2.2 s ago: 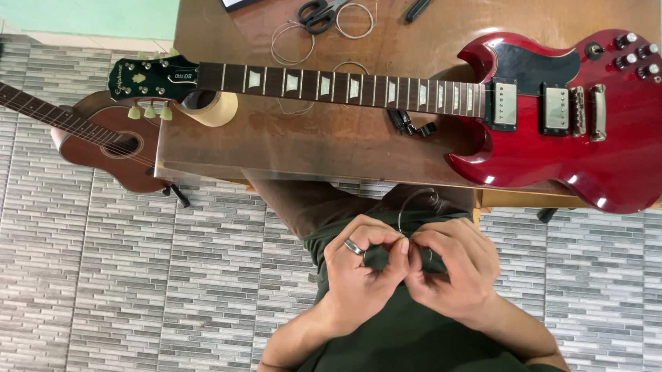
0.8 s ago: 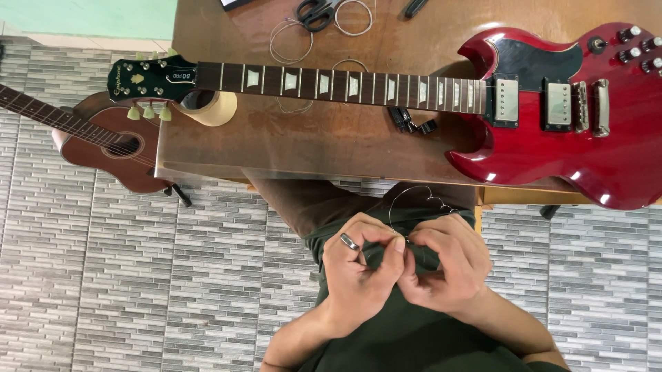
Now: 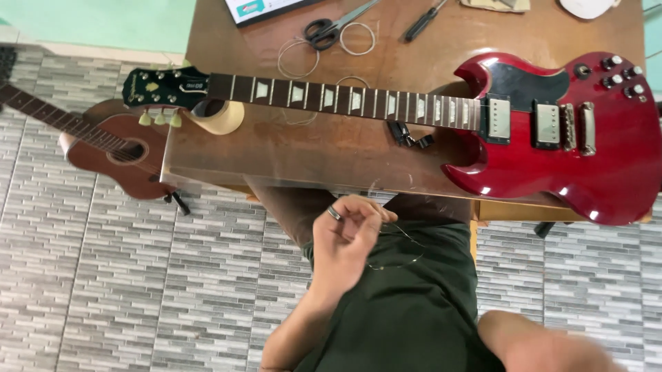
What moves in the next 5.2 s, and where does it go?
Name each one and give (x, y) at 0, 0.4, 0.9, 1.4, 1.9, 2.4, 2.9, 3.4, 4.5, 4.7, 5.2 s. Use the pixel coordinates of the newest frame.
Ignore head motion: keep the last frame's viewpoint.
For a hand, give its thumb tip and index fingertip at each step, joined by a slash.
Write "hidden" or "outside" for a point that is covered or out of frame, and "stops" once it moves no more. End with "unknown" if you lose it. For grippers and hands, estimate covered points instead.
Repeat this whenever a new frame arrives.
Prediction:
thin curled guitar string: (393, 223) (400, 223) (413, 210) (442, 99) (468, 110) (356, 150) (397, 183) (468, 185) (428, 184) (428, 180) (427, 177)
left hand: (380, 217)/(377, 220) (386, 212)/(381, 217) (408, 190)/(405, 191) (347, 127)/(348, 114) (324, 128)/(322, 146) (341, 115)/(341, 141) (410, 190)/(391, 210) (375, 171)/(377, 194) (365, 163)/(357, 189) (332, 162)/(312, 182) (231, 139)/(218, 161)
right hand: (509, 313)/(506, 305) (517, 347)/(514, 337) (421, 175)/(416, 180) (566, 69)/(558, 80) (648, 82)/(630, 95) (560, 118)/(561, 95) (411, 184)/(396, 179) (555, 207)/(551, 202) (460, 198)/(459, 198) (514, 193)/(506, 185) (552, 197)/(547, 203)

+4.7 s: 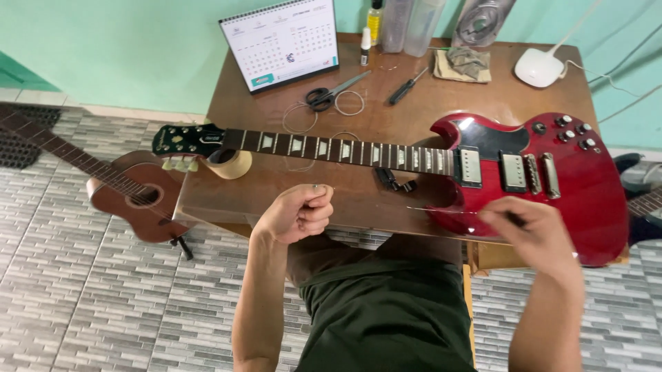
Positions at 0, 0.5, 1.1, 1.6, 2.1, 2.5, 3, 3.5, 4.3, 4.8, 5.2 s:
thin curled guitar string: (409, 208) (407, 206) (372, 229) (369, 240) (383, 206) (381, 212) (371, 200) (378, 80) (417, 107) stops
left hand: (324, 188)/(307, 206) (241, 170)/(229, 188) (270, 189)/(260, 206) (369, 230)/(361, 248) (340, 206)/(377, 205) (349, 194)/(378, 188) (369, 192)/(384, 191) (373, 73)/(373, 76) (329, 156)/(310, 136) (262, 162)/(257, 151) (166, 128)/(167, 122)
right hand: (485, 220)/(478, 214) (521, 225)/(517, 231) (472, 233)/(469, 239) (374, 239)/(374, 207) (404, 187)/(393, 187) (378, 236)/(379, 230) (405, 221)/(410, 220) (405, 235)/(405, 234) (482, 209)/(479, 203) (469, 148)/(469, 146) (398, 146)/(397, 145)

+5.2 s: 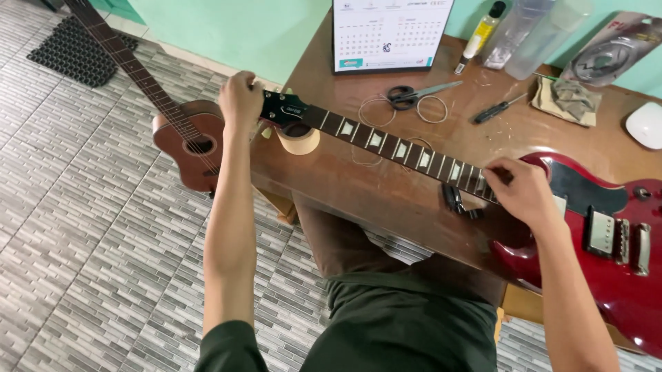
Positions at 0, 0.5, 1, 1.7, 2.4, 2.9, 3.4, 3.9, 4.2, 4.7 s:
long thin guitar string: (362, 129) (323, 110) (295, 100) (357, 123) (485, 274) (522, 285) (511, 285) (507, 267) (495, 285) (504, 278)
left hand: (254, 86)/(256, 79) (273, 84)/(270, 87) (267, 82)/(263, 85) (320, 120)/(331, 109) (487, 276)/(503, 278) (515, 298)/(517, 280) (502, 284)/(499, 283) (501, 268)/(506, 265) (486, 279)/(485, 285) (499, 281)/(502, 278)
right hand: (488, 172)/(485, 170) (368, 133)/(367, 137) (317, 116)/(315, 118) (374, 134)/(371, 129) (477, 294)/(494, 278) (533, 288)/(531, 285) (522, 298)/(513, 284) (509, 277)/(510, 273) (509, 284)/(505, 282) (511, 287)/(510, 280)

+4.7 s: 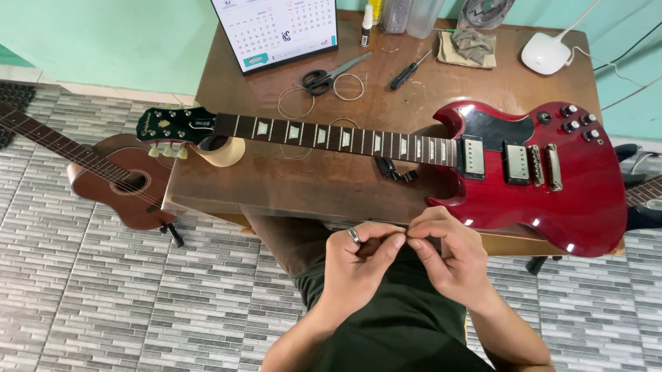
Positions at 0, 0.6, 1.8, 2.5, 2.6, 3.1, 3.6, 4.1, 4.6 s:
long thin guitar string: (407, 234) (408, 267) (412, 257) (416, 250) (415, 247) (444, 234) (530, 202) (603, 155) (604, 128)
left hand: (401, 239)/(406, 234) (398, 269)/(401, 267) (408, 256)/(398, 265) (406, 248)/(393, 259) (407, 247)/(395, 258) (434, 240)/(430, 250) (520, 205)/(522, 206) (623, 158)/(616, 150) (612, 124)/(608, 129)
right hand: (414, 241)/(413, 234) (417, 270)/(417, 268) (420, 263)/(420, 261) (421, 258)/(431, 243) (419, 253)/(421, 245) (454, 230)/(456, 228) (537, 203)/(528, 197) (593, 168)/(591, 158) (600, 138)/(594, 134)

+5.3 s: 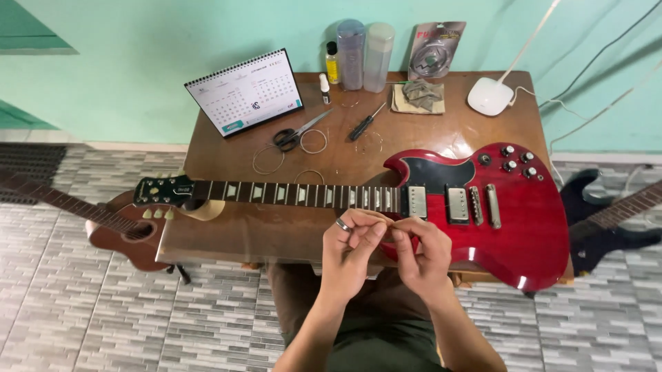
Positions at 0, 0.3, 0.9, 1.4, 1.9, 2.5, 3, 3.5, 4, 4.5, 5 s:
long thin guitar string: (390, 224) (385, 225) (369, 221) (378, 224) (376, 243) (328, 277) (209, 263) (270, 236) (295, 264) (396, 219) (373, 213)
left hand: (385, 223)/(387, 227) (376, 220)/(382, 227) (362, 218)/(366, 224) (371, 222)/(374, 226) (369, 243)/(366, 246) (317, 284)/(311, 286) (155, 232)/(136, 241) (167, 333)/(165, 304) (317, 256)/(318, 270) (334, 226)/(325, 223) (314, 223)/(317, 220)
right hand: (398, 227)/(391, 224) (390, 233)/(382, 229) (374, 226)/(368, 222) (384, 230)/(378, 228) (376, 246)/(377, 244) (336, 276)/(339, 273) (278, 314)/(280, 308) (283, 230)/(292, 223) (240, 303)/(235, 296) (457, 229)/(463, 214) (435, 215)/(433, 209)

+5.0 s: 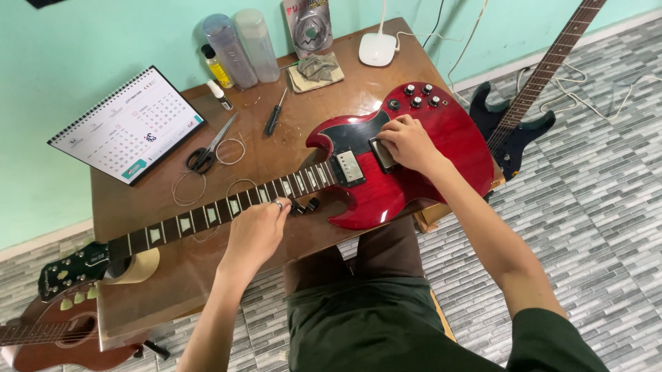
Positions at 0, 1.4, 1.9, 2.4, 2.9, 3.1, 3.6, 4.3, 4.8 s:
long thin guitar string: (333, 170) (381, 246) (346, 242) (360, 243) (342, 269) (315, 270) (300, 259) (326, 260) (332, 269)
left hand: (285, 210)/(286, 209) (378, 263)/(381, 253) (217, 333)/(217, 366) (352, 257)/(359, 238) (332, 274)/(344, 265) (286, 259)/(293, 246) (290, 271)/(295, 259) (319, 265)/(321, 268) (327, 277)/(325, 280)
right hand: (386, 141)/(380, 137) (395, 256)/(366, 253) (487, 138)/(487, 133) (367, 264)/(359, 261) (351, 283)/(338, 272) (342, 289)/(331, 280) (337, 260)/(346, 246) (334, 260)/(335, 262) (332, 273)/(339, 272)

